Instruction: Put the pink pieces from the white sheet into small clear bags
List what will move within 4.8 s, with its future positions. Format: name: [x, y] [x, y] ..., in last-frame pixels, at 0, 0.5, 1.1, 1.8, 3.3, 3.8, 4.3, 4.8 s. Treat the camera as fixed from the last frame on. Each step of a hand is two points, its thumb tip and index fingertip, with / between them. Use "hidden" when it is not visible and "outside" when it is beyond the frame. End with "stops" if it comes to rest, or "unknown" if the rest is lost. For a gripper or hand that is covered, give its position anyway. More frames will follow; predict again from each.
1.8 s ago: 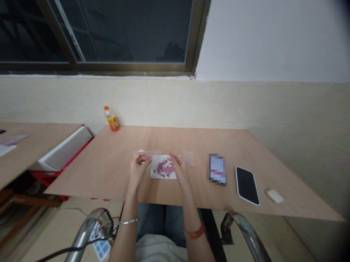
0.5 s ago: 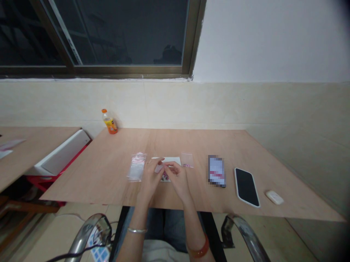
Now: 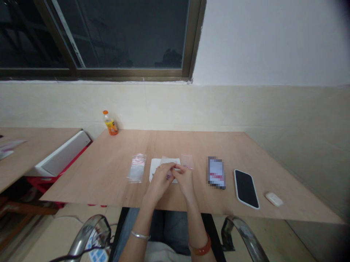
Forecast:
small clear zip bag: [170, 171] [168, 175] [155, 167] [157, 169] [159, 167] [164, 170] [161, 169] [159, 169]
left hand: [172, 175]/[177, 165] [168, 179]/[173, 163] [163, 169]/[157, 158] [165, 174]/[158, 158] [163, 170]/[158, 158] [170, 175]/[166, 163] [166, 172]/[162, 160] [164, 172]/[161, 158]
right hand: [171, 168]/[168, 165] [169, 177]/[168, 167] [174, 173]/[172, 173] [175, 172]/[174, 173] [168, 181]/[166, 181] [178, 164]/[176, 164] [174, 172]/[172, 171] [168, 178]/[166, 180]

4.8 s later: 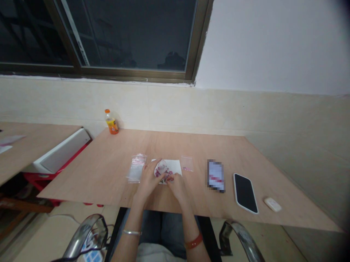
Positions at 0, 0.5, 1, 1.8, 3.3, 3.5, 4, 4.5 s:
left hand: [165, 173]/[162, 159] [170, 177]/[167, 165] [170, 177]/[166, 164] [166, 175]/[163, 163] [164, 175]/[161, 162] [164, 175]/[162, 162] [167, 177]/[165, 167] [166, 176]/[163, 165]
right hand: [167, 180]/[165, 181] [185, 164]/[183, 165] [178, 168]/[176, 166] [174, 173]/[173, 173] [169, 178]/[167, 175] [168, 177]/[167, 177] [177, 166]/[176, 166] [174, 175]/[173, 174]

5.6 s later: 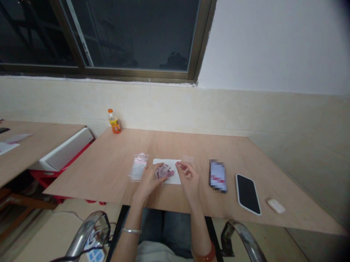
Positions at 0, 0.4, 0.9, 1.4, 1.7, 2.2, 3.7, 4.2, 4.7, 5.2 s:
small clear zip bag: [162, 172] [159, 171] [158, 170] [160, 171] [162, 172] [161, 171] [166, 177] [168, 178] [169, 175] [171, 175]
left hand: [167, 176]/[165, 165] [164, 175]/[162, 164] [162, 173]/[161, 163] [165, 176]/[162, 163] [167, 176]/[165, 164] [168, 177]/[165, 162] [162, 165]/[163, 168] [163, 165]/[164, 170] [167, 165]/[169, 170] [167, 165]/[169, 172]
right hand: [178, 166]/[177, 164] [172, 172]/[170, 172] [165, 183]/[162, 179] [173, 167]/[175, 165] [168, 170]/[167, 165] [164, 179]/[164, 179] [168, 165]/[165, 166] [169, 165]/[166, 166] [171, 165]/[170, 166] [173, 165]/[170, 165]

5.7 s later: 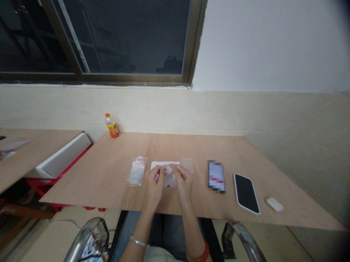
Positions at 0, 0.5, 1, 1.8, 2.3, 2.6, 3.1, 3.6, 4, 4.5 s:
small clear zip bag: [170, 178] [170, 177] [183, 166] hidden hidden hidden hidden [185, 166] stops
small clear zip bag: hidden hidden [137, 170] [137, 170] [137, 170] [138, 169] [138, 169] [138, 165] [153, 181] [161, 166]
right hand: [174, 166]/[170, 166] [176, 166]/[170, 167] [191, 158]/[186, 161] [181, 163]/[182, 156] [179, 166]/[181, 160] [179, 166]/[181, 162] [179, 165]/[181, 162] [180, 157]/[182, 154] [161, 173]/[158, 175] [166, 167]/[164, 167]

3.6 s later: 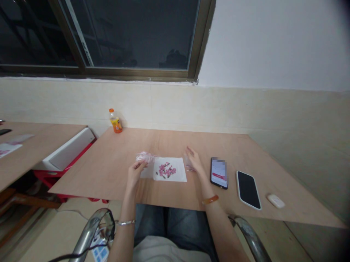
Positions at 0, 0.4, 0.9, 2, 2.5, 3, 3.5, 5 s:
small clear zip bag: [144, 160] [160, 176] [169, 162] [170, 165] [170, 166] [167, 168] [169, 166] [166, 173]
left hand: [147, 163]/[148, 163] [161, 169]/[162, 170] [170, 166]/[170, 160] [167, 165]/[169, 162] [167, 165]/[169, 166] [163, 167]/[169, 163] [166, 171]/[170, 160] [170, 180]/[170, 166]
right hand: [184, 154]/[186, 150] [166, 169]/[163, 171] [172, 162]/[170, 163] [171, 165]/[170, 166] [172, 165]/[169, 169] [169, 168]/[167, 171] [170, 170]/[166, 170] [173, 173]/[170, 169]

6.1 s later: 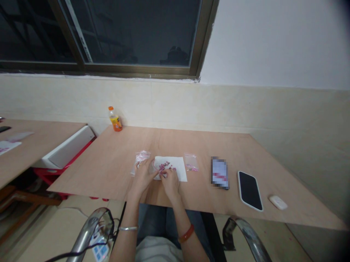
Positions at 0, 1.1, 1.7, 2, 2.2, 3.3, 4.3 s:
small clear zip bag: [151, 166] [153, 167] [152, 166] [155, 167] [159, 169] [156, 165] [162, 168]
left hand: [156, 170]/[155, 159] [160, 167]/[157, 159] [158, 168]/[154, 158] [159, 171]/[156, 160] [162, 173]/[160, 162] [161, 165]/[158, 157] [166, 174]/[164, 161]

